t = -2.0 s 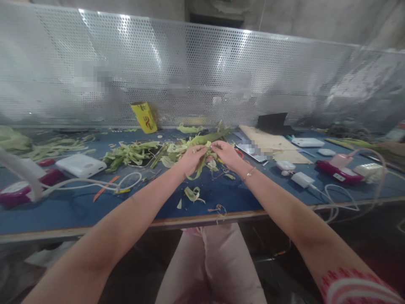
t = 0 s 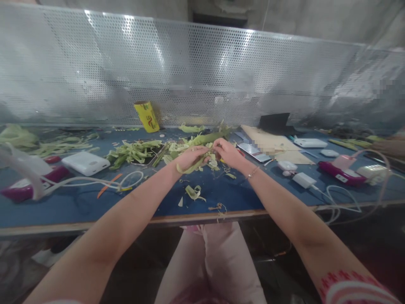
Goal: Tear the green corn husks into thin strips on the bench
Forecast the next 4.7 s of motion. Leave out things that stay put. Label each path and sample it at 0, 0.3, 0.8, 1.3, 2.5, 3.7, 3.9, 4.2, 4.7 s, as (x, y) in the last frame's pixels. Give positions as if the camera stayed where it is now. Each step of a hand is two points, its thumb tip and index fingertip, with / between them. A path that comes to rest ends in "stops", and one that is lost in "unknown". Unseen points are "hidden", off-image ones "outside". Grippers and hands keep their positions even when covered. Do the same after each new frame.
left hand: (210, 150)/(211, 152) (212, 149)/(211, 151) (211, 147)/(208, 149) (211, 147)/(207, 149) (209, 148)/(206, 148) (212, 147)/(210, 149) (210, 143)/(207, 146) stops
right hand: (215, 148)/(214, 150) (213, 147)/(214, 148) (211, 146)/(213, 149) (216, 148)/(215, 147) (214, 146)/(211, 148) (212, 146)/(208, 147) (214, 143)/(211, 140) (212, 145)/(214, 151) (210, 147)/(215, 154)

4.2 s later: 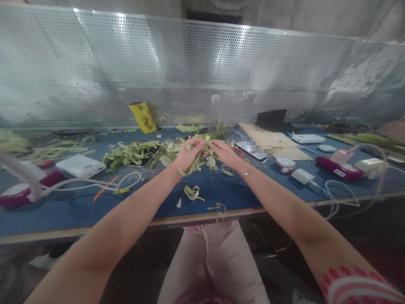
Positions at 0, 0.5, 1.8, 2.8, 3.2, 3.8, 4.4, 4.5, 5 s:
long green corn husk: (197, 159) (196, 158) (197, 161) (200, 160) (200, 163) (201, 164) (202, 167) (202, 167) (196, 161)
left hand: (206, 142)/(204, 145) (205, 141)/(201, 144) (208, 143)/(203, 147) (204, 142)/(202, 146) (205, 141)/(202, 147) (201, 140)/(202, 145) (203, 143)/(203, 146) (203, 143)/(203, 146) (196, 141)/(197, 144)
right hand: (209, 144)/(211, 150) (207, 146)/(212, 153) (211, 145)/(214, 148) (213, 140)/(214, 145) (215, 139)/(214, 143) (215, 137)/(216, 142) (211, 139)/(215, 147) (210, 139)/(217, 148) (208, 145)/(206, 149)

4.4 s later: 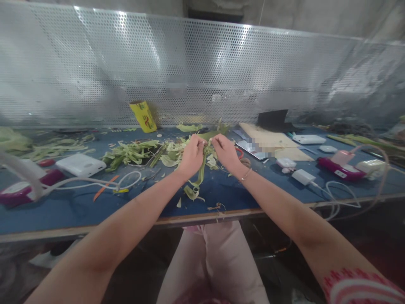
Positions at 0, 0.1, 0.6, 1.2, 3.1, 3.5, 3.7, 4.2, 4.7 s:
long green corn husk: (202, 167) (203, 167) (197, 161) (196, 159) (198, 164) (198, 164) (199, 163) (202, 165) (204, 166)
left hand: (204, 143)/(204, 146) (203, 143)/(204, 146) (196, 140)/(198, 144) (195, 141)/(197, 144) unknown
right hand: (211, 139)/(216, 147) (211, 139)/(218, 148) (209, 145)/(207, 149) (210, 148)/(203, 148) (209, 154)/(203, 156) (210, 153)/(204, 154) (211, 152)/(205, 154) (209, 151)/(205, 153) (208, 153)/(204, 154)

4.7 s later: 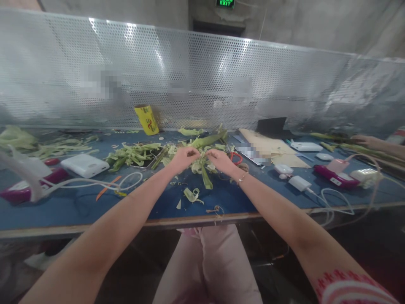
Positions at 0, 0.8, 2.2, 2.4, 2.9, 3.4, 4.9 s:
left hand: (200, 155)/(199, 157) (201, 157)/(203, 157) (206, 159)/(205, 159) (206, 157)/(205, 159) (205, 157)/(203, 159) (204, 158)/(203, 158) (151, 152)/(153, 147)
right hand: (208, 157)/(205, 158) (207, 159)/(205, 162) (206, 155)/(205, 157) (206, 155)/(205, 156) (208, 154)/(206, 154) (209, 154)/(205, 155) (208, 163)/(206, 166)

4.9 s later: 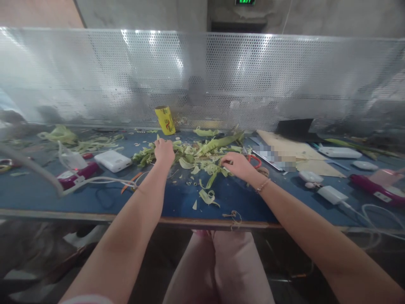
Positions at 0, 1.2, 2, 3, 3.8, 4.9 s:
left hand: (168, 150)/(171, 145) (221, 165)/(219, 168) (220, 161)/(216, 162) (220, 159)/(217, 159) stops
right hand: (224, 164)/(222, 167) (224, 162)/(222, 164) (227, 156)/(223, 155) (222, 156)/(217, 153) (224, 155)/(222, 157) (223, 155)/(224, 158)

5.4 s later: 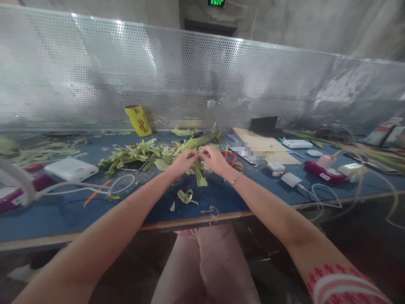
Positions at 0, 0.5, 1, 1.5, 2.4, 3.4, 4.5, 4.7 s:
right hand: (201, 154)/(200, 155) (201, 154)/(200, 155) (200, 156)/(200, 156) (200, 155)/(199, 156) (197, 158)/(197, 159) stops

